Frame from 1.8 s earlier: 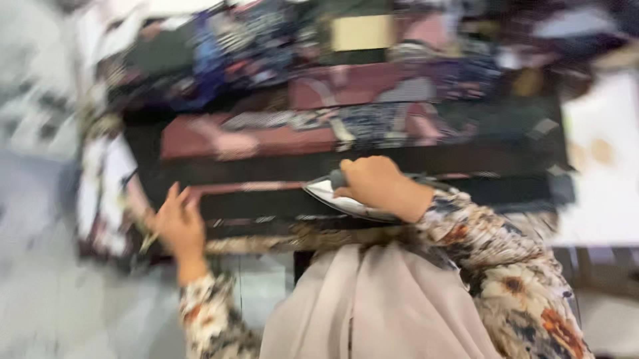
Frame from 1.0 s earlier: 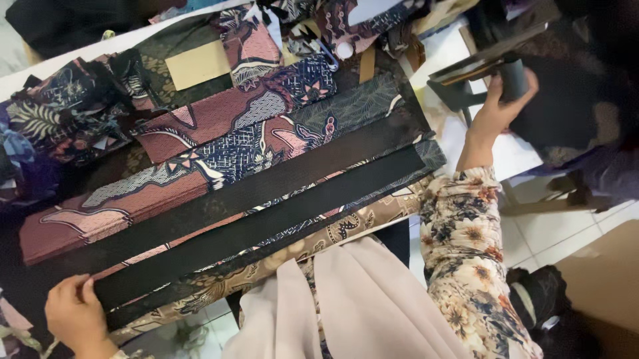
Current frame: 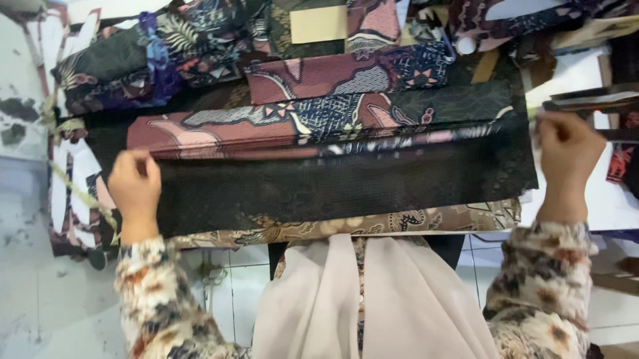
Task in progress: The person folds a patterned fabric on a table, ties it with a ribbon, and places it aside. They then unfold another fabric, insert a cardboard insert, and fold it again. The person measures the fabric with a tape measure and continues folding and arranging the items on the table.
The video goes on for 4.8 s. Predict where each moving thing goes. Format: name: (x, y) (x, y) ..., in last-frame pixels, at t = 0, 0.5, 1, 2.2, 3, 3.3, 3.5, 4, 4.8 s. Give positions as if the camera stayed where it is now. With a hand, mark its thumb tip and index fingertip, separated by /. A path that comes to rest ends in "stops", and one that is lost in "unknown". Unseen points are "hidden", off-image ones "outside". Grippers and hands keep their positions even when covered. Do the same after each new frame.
single batik strip with black interfacing: (334, 148) (320, 112) (322, 116) (318, 121) hidden hidden hidden hidden hidden
stack of long batik strips: (319, 118) (319, 118) (319, 118) (316, 127) (324, 98) (348, 108) (363, 133) (351, 162) (334, 172)
left hand: (148, 158)/(144, 161) (146, 131)/(107, 121) (152, 145)/(103, 128) (198, 143)/(193, 137) (220, 153)/(202, 125) (180, 151)/(175, 142) (180, 169)/(165, 158) (179, 180)/(173, 172) (338, 153)/(336, 143)
right hand: (546, 125)/(538, 120) (497, 90)/(504, 83) (502, 106)/(505, 103) (478, 124)/(488, 108) (568, 59)/(556, 55) (620, 56)/(613, 49) (587, 105)/(580, 102) (545, 135)/(546, 129) (517, 152)/(516, 148)

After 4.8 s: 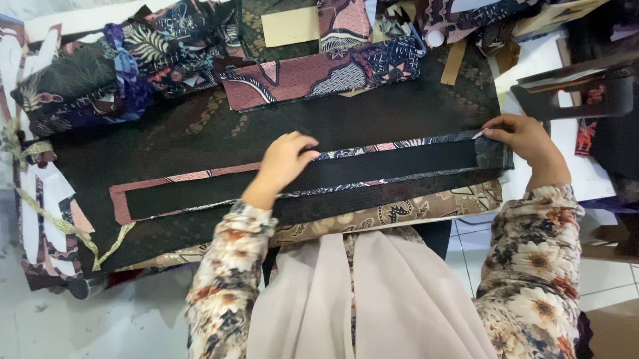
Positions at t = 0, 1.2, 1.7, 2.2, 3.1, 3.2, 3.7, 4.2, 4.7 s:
stack of long batik strips: (315, 175) (192, 187) (217, 188) (221, 199) (221, 199) (221, 199) (221, 199) (221, 199) (342, 188)
folded stack of maroon batik strips: (321, 75) (321, 75) (321, 75) (322, 74) (27, 170) (86, 195) (216, 187) (211, 197) (336, 167)
left hand: (316, 155)/(313, 145) (157, 189)/(154, 156) (118, 220)/(63, 240) (207, 195)/(179, 178) outside outside (151, 208)/(116, 203) (279, 230)/(298, 222) (141, 214)/(139, 215)
right hand: (486, 136)/(485, 132) (289, 154)/(275, 123) (306, 174)/(298, 144) (397, 51)/(413, 42) (252, 144)/(248, 131) (271, 155)/(265, 147) (292, 166)/(288, 150) (292, 186)/(288, 171) (412, 160)/(400, 147)

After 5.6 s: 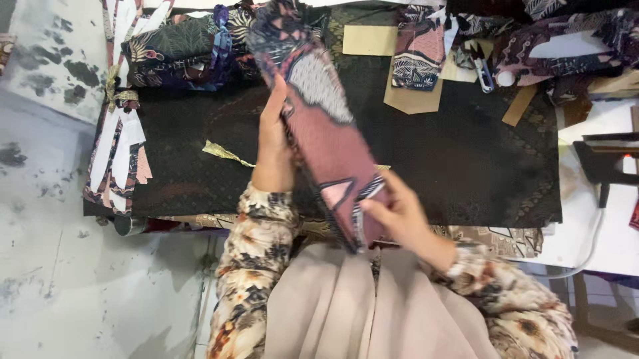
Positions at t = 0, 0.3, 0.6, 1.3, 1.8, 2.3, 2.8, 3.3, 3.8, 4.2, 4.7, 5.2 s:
folded stack of maroon batik strips: (321, 130) (302, 154) (290, 147) stops
pale yellow ribbon: (230, 156) (230, 156) (292, 157) (289, 153) (296, 137) (289, 138) (292, 162) (304, 154) (307, 145) (294, 151) (283, 148) (287, 146)
left hand: (274, 84)/(301, 70) (289, 120)/(279, 107) (264, 149)/(255, 139) (267, 165)/(281, 161) (305, 166)/(306, 156) (296, 161)/(294, 165) (286, 170)/(283, 170) (296, 170)/(307, 160) (303, 156)/(309, 147) (307, 162)/(312, 158) (297, 150)/(296, 142) (297, 161)/(295, 159)
right hand: (364, 206)/(364, 175) (327, 219)/(328, 207) (357, 170)/(360, 151) (325, 140)/(326, 135) (296, 158)/(288, 143) (309, 164)/(301, 153) (314, 158)/(311, 155) (328, 152)/(331, 150) (330, 151)/(334, 149) (310, 151)/(297, 141) (308, 164)/(302, 156) (308, 164)/(305, 163)

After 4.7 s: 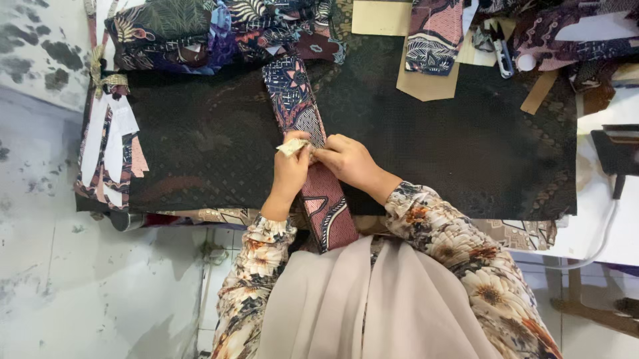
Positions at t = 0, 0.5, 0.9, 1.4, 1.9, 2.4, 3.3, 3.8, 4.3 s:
folded stack of maroon batik strips: (310, 152) (310, 152) (310, 152) (333, 163) (449, 193) (493, 206) (413, 153) (393, 147) (388, 145)
pale yellow ribbon: (300, 148) (304, 144) (305, 146) (317, 161) (384, 186) (424, 181) (395, 154) (384, 155) (384, 154)
left hand: (308, 145)/(308, 136) (308, 157)/(307, 155) (316, 160)/(310, 161) (299, 158)/(282, 144) (368, 174)/(351, 130) (340, 206)/(344, 177) (324, 178)/(308, 152) (312, 173)/(300, 152) (312, 174)/(301, 154)
right hand: (321, 161)/(315, 153) (320, 160)/(317, 159) (319, 155)/(317, 155) (329, 155)/(334, 142) (382, 150)/(380, 124) (503, 140)/(519, 121) (447, 140)/(447, 151) outside outside

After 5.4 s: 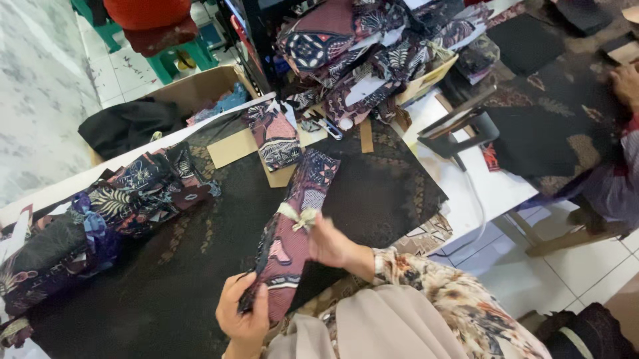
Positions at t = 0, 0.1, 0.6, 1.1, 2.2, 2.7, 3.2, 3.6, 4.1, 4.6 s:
folded stack of maroon batik strips: (292, 227) (297, 220) (391, 51) (329, 95) stops
pale yellow ribbon: (301, 217) (307, 204) (408, 38) hidden hidden hidden hidden hidden hidden hidden
green and navy leaf-patterned fabric roll: (90, 219) (90, 219) hidden hidden (99, 233) (210, 288) (195, 286) (204, 289) (189, 290) (189, 290)
maroon and navy batik bundle with floral motif: (105, 249) (105, 249) hidden hidden (122, 249) (199, 313) (177, 318) (180, 324) (163, 317) (163, 317)
purple-blue fabric tie: (94, 229) (94, 229) hidden hidden (92, 226) (232, 276) (214, 290) (224, 291) (216, 303) (198, 305)
thin dark batik fabric scrap: hidden hidden hidden hidden hidden hidden (232, 319) (240, 217) (232, 207) (232, 207)
left hand: (262, 287)/(249, 279) (266, 285)/(250, 276) (257, 275)/(236, 257) (252, 276)/(244, 261) (84, 228)/(82, 234) (223, 285)/(213, 283) (202, 304)/(206, 305) (229, 313)/(217, 310) (237, 315)/(225, 308) (241, 324)/(228, 316)
right hand: (317, 215)/(289, 227) (321, 194)/(302, 194) (429, 22)/(454, 11) (386, 58)/(414, 26) (303, 220)/(296, 197) (280, 233)/(272, 223) (253, 285)/(239, 283) (283, 189)/(284, 183) (216, 288)/(208, 286) (211, 279)/(179, 278)

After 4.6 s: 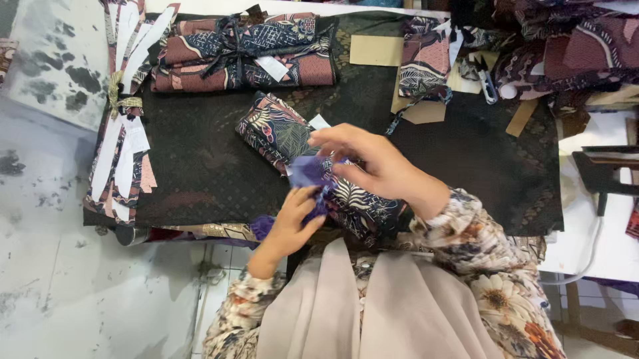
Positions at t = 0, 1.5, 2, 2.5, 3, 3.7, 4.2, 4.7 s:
green and navy leaf-patterned fabric roll: (315, 162) (308, 154) (440, 114) (495, 139) (490, 138) (491, 142) (498, 143) (362, 166)
maroon and navy batik bundle with floral motif: (308, 179) (308, 179) (308, 179) (329, 165) (173, 54) (159, 84) stops
purple-blue fabric tie: (310, 179) (429, 144) (387, 147) (413, 148) (286, 140) (261, 119) (132, 74) (132, 97)
left hand: (322, 218)/(315, 204) (291, 201)/(282, 196) (270, 212)/(270, 209) (307, 169)/(284, 160) (154, 81)/(124, 41) (215, 86)/(222, 86) (172, 109)/(161, 99) (363, 202)/(345, 160)
right hand: (349, 166)/(328, 146) (341, 208)/(340, 162) (450, 169)/(457, 131) (488, 199)/(512, 173) (486, 203)/(507, 175) (486, 204)/(510, 179) (490, 201)/(514, 174) (389, 229)/(391, 189)

